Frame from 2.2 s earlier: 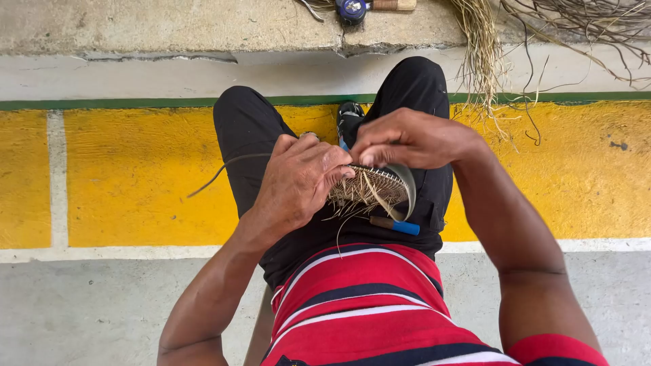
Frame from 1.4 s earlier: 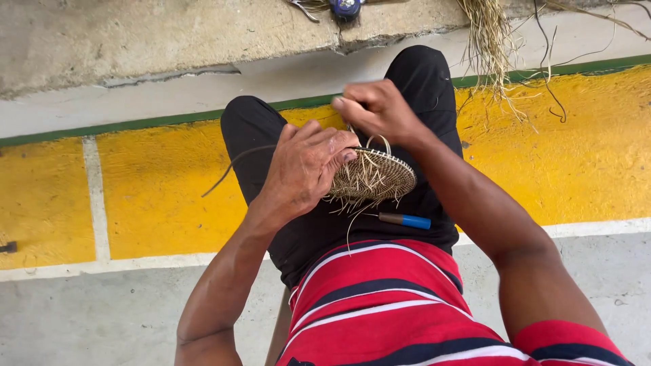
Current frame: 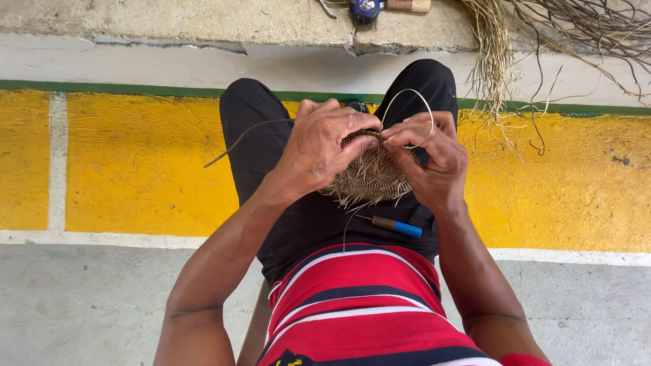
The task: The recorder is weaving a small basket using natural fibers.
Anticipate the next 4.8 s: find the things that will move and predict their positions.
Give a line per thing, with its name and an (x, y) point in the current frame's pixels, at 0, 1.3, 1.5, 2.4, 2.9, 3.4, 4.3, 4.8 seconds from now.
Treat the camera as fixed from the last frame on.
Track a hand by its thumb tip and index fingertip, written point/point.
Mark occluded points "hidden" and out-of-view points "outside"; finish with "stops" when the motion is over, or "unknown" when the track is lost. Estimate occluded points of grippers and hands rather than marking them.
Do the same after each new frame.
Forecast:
small oval woven basket: (362, 170) (373, 181) (373, 180) (376, 169) (366, 167) (361, 169) stops
pale weaving fiber strand: (411, 90) (392, 203) (386, 186) (368, 98) (406, 69) (403, 92) (406, 96) (407, 103)
left hand: (376, 148)/(378, 126) (370, 167)/(365, 154) (372, 167)/(372, 152) (373, 140)/(378, 129) (370, 134)/(380, 121) (371, 136)/(380, 116) (374, 137)/(368, 131) (371, 140)/(365, 135)
right hand: (384, 143)/(392, 142) (383, 160)/(373, 152) (385, 154)/(377, 150) (357, 27)/(367, 42) (399, 142)/(406, 125) (385, 137)/(389, 133) (382, 141)/(390, 137) (381, 145)/(388, 139)

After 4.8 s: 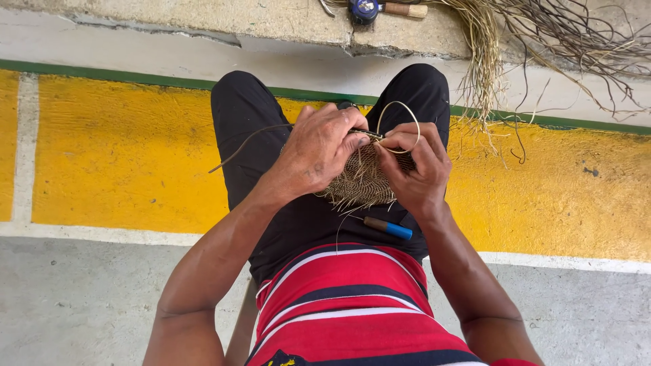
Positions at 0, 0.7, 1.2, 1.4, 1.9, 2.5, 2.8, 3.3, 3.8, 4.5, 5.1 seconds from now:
small oval woven basket: (354, 171) (364, 191) (365, 190) (365, 180) (365, 169) (356, 162) (354, 164) (349, 166) (358, 173) (366, 167) (358, 171)
pale weaving fiber strand: (406, 105) (385, 196) (373, 138) (372, 117) (367, 108) (404, 69) (407, 86) (410, 97) (414, 140) (378, 107) (367, 111)
left hand: (367, 140)/(362, 135) (366, 180)/(358, 162) (369, 180)/(365, 168) (367, 163)/(367, 152) (370, 142)/(373, 135) (363, 131)/(375, 116) (365, 129)/(377, 110) (369, 131)/(379, 118) (368, 158)/(377, 117) (372, 139)/(373, 129) (365, 134)/(370, 129)
right hand: (377, 146)/(385, 140) (382, 167)/(370, 162) (396, 80)/(388, 83) (384, 126)/(368, 128) (375, 47)/(382, 73) (390, 129)/(397, 117) (382, 132)/(388, 126) (378, 134)/(383, 126) (388, 124)/(381, 119) (386, 112)/(370, 107) (382, 54)/(385, 78)

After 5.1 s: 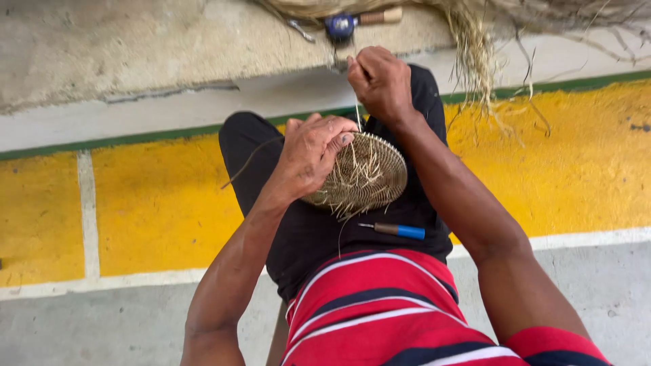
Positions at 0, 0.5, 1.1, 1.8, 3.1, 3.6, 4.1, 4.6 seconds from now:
pale weaving fiber strand: (358, 114) (378, 86) (382, 105) (372, 179) (374, 93) (377, 109) (380, 122) (376, 147)
left hand: (352, 137)/(357, 131) (352, 134)/(359, 123) (353, 136)/(363, 122) (353, 168)/(353, 153) (354, 140)/(360, 128) (353, 143)/(360, 125) (353, 145)/(360, 130) (352, 164)/(360, 135)
right hand: (358, 59)/(366, 79) (375, 135)/(379, 113) (365, 139)/(368, 134) (366, 158)/(360, 153) (378, 130)/(384, 114) (366, 142)/(371, 134) (363, 147)/(364, 141) (367, 172)/(364, 161)

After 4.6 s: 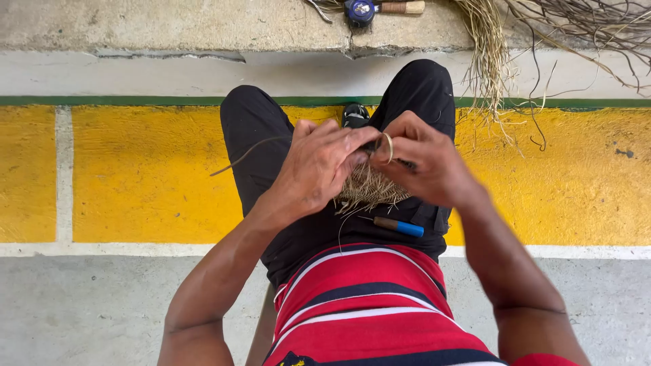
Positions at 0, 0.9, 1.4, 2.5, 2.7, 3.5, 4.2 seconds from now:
small oval woven basket: (364, 180) (368, 200) (373, 198) (373, 173) (350, 167) (355, 165) (352, 170)
pale weaving fiber strand: (390, 144) (387, 210) (389, 211) (358, 111) (349, 82) (383, 82) (404, 125)
left hand: (364, 158)/(377, 130) (367, 199)/(371, 184) (377, 196)/(372, 175) (369, 149)/(366, 140) (364, 133)/(359, 113) (375, 130)/(376, 128) (367, 132)/(383, 123)
right hand: (376, 169)/(375, 157) (378, 155)/(380, 152) (384, 185)/(380, 176) (348, 72)/(371, 89) (385, 116)/(373, 121) (391, 139)/(384, 130) (403, 162)/(409, 145)

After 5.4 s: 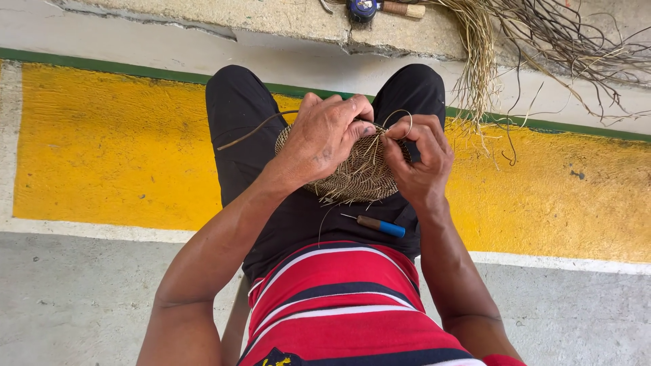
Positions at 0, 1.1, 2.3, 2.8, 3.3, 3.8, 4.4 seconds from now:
small oval woven basket: (346, 163) (355, 170) (362, 169) (358, 164) (350, 159) (347, 160) (357, 173)
pale weaving fiber strand: (404, 112) (397, 129) (387, 108) (381, 103) (395, 111) (396, 108) (382, 161)
left hand: (374, 128)/(368, 124) (370, 148)/(364, 135) (374, 139)/(379, 133) (366, 126)/(378, 122) (369, 126)/(378, 114) (369, 129)/(368, 123) (369, 156)/(365, 138)
right hand: (386, 136)/(393, 133) (385, 159)/(386, 142) (382, 109)/(389, 128) (387, 66)/(382, 84) (391, 139)/(392, 129) (384, 131)/(392, 124) (382, 147)/(374, 141)

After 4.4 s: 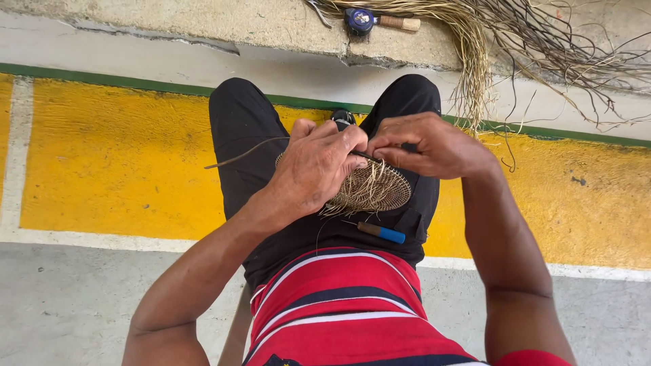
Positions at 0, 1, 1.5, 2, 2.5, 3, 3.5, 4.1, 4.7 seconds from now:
small oval woven basket: (354, 183) (360, 175) (351, 170) (347, 168) (342, 169) (361, 193) (365, 183) (354, 175) (346, 171)
pale weaving fiber strand: (378, 171) (377, 123) (385, 137) (390, 124) (381, 130) (374, 182) (372, 142) (376, 118) hidden
left hand: (366, 166)/(363, 148) (366, 145)/(376, 138) (364, 142)/(380, 131) (362, 139)/(376, 120) (361, 140)/(376, 121) (362, 182)/(361, 167) (367, 160)/(371, 146) (378, 139)/(375, 139) (353, 159)/(344, 133)
right hand: (379, 157)/(371, 151) (383, 98)/(390, 108) (385, 151)/(386, 145) (378, 143)/(385, 136) (372, 141)/(377, 137) (373, 172)/(364, 165) (374, 130)/(378, 137) (385, 130)/(373, 135) (383, 155)/(378, 140)

